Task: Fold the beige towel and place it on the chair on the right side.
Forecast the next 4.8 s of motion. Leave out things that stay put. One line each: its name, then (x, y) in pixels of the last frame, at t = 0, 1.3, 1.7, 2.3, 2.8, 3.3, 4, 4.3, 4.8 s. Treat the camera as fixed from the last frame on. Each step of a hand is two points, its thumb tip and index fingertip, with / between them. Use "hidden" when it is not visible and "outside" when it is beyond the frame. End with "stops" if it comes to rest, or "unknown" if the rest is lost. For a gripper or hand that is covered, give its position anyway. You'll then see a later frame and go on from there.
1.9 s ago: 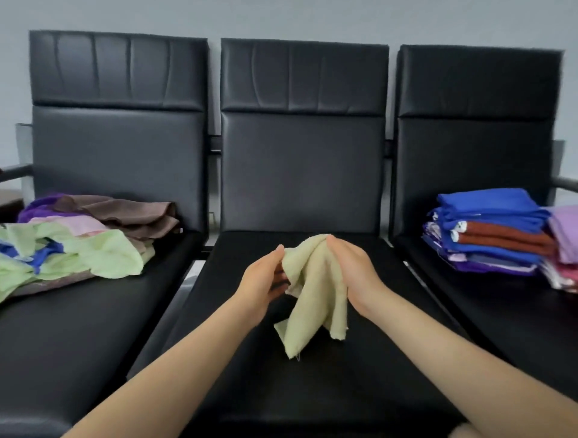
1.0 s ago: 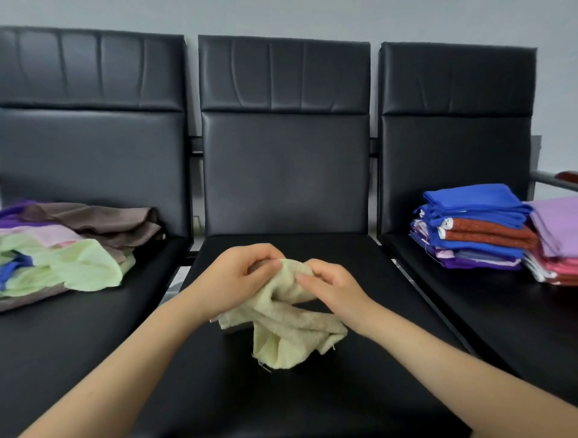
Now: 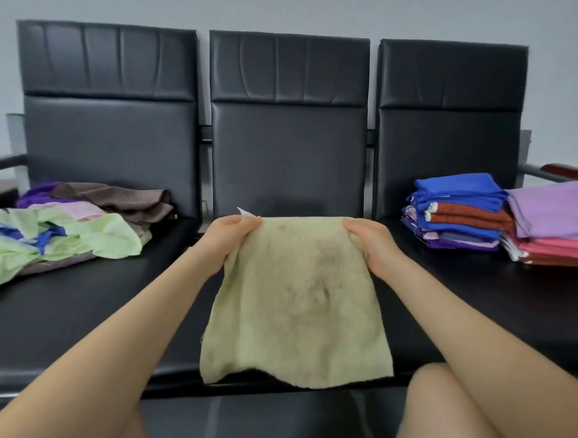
beige towel: (298, 300) (289, 285) (289, 287) (291, 283) (307, 301) (321, 305) (338, 312) (333, 307) (320, 291)
left hand: (261, 218)/(261, 231) (288, 317)/(287, 317) (300, 335)/(292, 316) (258, 285)/(243, 299) (243, 286)/(232, 304) (262, 264)/(260, 276) (289, 272)/(283, 278) (280, 261)/(277, 268) (260, 258)/(258, 260)
right hand: (342, 225)/(337, 226) (319, 326)/(324, 318) (319, 317)/(323, 320) (329, 280)/(354, 291) (352, 276)/(350, 285) (358, 275)/(367, 286) (385, 291)/(408, 297) (379, 299)/(410, 293) (365, 280)/(376, 282)

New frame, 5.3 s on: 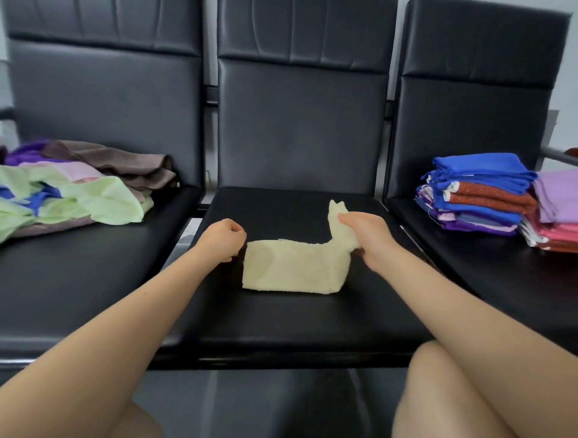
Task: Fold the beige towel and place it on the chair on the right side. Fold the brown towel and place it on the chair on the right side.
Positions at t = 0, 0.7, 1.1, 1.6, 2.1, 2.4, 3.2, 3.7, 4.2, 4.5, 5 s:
beige towel: (300, 265) (289, 265) (355, 242) (528, 272) (534, 276) stops
brown towel: (119, 163) (119, 163) (119, 163) (119, 163) (119, 163) (119, 163) (119, 163) (112, 161) (118, 149) (157, 157) (233, 216)
left hand: (241, 230)/(244, 230) (267, 257)/(250, 267) (335, 238)/(337, 239) (499, 261)/(500, 272) (386, 205)/(385, 207) (215, 208)/(215, 213) outside (43, 205)/(45, 218) (56, 165)/(40, 157) (105, 106)/(104, 112) (208, 100)/(212, 143)
right hand: (338, 219)/(342, 217) (305, 262)/(332, 265) (380, 231)/(379, 228) (559, 268)/(551, 263) (440, 239)/(436, 245) (287, 216)/(281, 229) (116, 169)/(116, 178) (92, 163)/(101, 175) (101, 89)/(110, 104) (118, 50)/(130, 77) (229, 76)/(231, 103)

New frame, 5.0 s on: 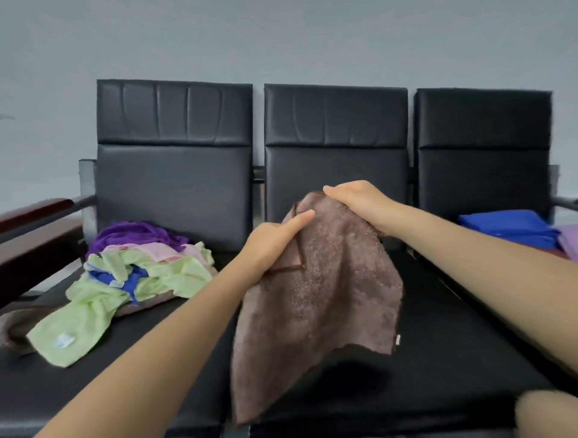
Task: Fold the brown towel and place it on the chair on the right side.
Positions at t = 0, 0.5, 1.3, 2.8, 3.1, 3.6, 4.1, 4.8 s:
brown towel: (316, 291) (390, 284) (375, 326) (378, 313) (366, 310) (373, 309) (366, 317) (369, 327)
left hand: (310, 211)/(305, 236) (335, 223)/(332, 241) (325, 278)/(332, 288) (346, 288)/(341, 301) (350, 358)/(334, 346) (334, 301)/(340, 310) (306, 294)/(307, 303) (313, 295)/(309, 299)
right hand: (318, 188)/(319, 206) (400, 199)/(396, 214) (399, 269)/(391, 277) (382, 308)/(382, 305) (401, 327)/(407, 331) (367, 343)/(362, 319) (408, 307)/(420, 323) (411, 295)/(418, 307)

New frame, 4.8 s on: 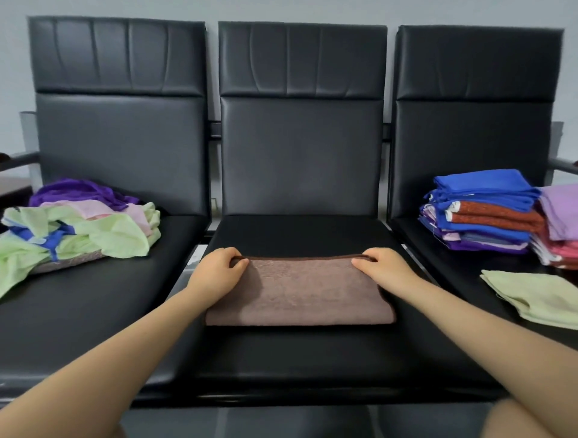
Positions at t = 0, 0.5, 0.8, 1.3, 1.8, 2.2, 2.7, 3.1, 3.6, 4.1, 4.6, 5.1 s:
brown towel: (302, 292) (302, 290) (302, 284) (301, 285) (302, 290) (305, 294) (290, 294) (294, 291) (288, 290) (312, 275) (444, 279) outside
left hand: (243, 256)/(240, 261) (246, 255)/(242, 258) (247, 248)/(241, 250) (245, 260)/(234, 249) (243, 271)/(233, 275) (246, 269)/(245, 269) (254, 267)/(242, 289) (270, 273)/(247, 284) (252, 274)/(247, 282) (272, 253)/(270, 269) (384, 255)/(388, 258) (526, 285)/(510, 281)
right hand: (353, 259)/(360, 272) (353, 256)/(358, 263) (351, 254)/(356, 262) (346, 263)/(366, 262) (356, 264)/(359, 265) (348, 237)/(347, 244) (302, 259)/(297, 264) (318, 272)/(324, 265) (310, 272)/(322, 280) (314, 244)/(312, 245) (443, 280)/(438, 277) outside

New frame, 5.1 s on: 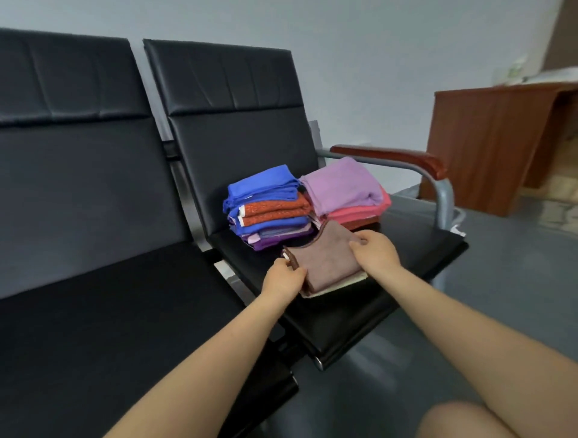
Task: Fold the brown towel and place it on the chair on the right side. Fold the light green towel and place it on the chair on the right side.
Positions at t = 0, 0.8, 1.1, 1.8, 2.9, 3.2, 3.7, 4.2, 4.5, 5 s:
brown towel: (327, 258) (281, 268) stops
light green striped towel: outside outside outside outside outside hidden outside outside outside (88, 340)
left hand: (303, 266)/(295, 265) (217, 267)/(225, 271) (82, 310)/(97, 309) outside unknown
right hand: (351, 243)/(348, 242) (286, 237)/(287, 239) (169, 291)/(165, 308) outside outside unknown

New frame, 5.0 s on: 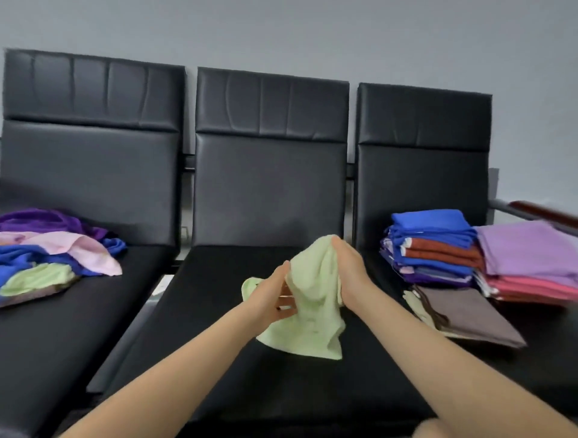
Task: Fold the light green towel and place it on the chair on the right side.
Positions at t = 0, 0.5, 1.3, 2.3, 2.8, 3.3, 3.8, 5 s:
light green striped towel: (312, 303) (312, 312) (279, 328) (263, 284) (296, 336) (298, 335) (278, 327) (279, 336)
left hand: (291, 265)/(301, 284) (287, 258)/(300, 268) (223, 290)/(215, 307) (204, 224)/(209, 244) (275, 272)/(269, 294) (284, 275)/(295, 282) (253, 288)/(255, 287) (269, 267)/(267, 269)
right hand: (328, 242)/(320, 247) (336, 262)/(323, 265) (320, 301)/(318, 310) (350, 236)/(343, 232) (344, 301)/(371, 310) (355, 272)/(355, 283) (343, 303)/(348, 306) (338, 280)/(339, 294)

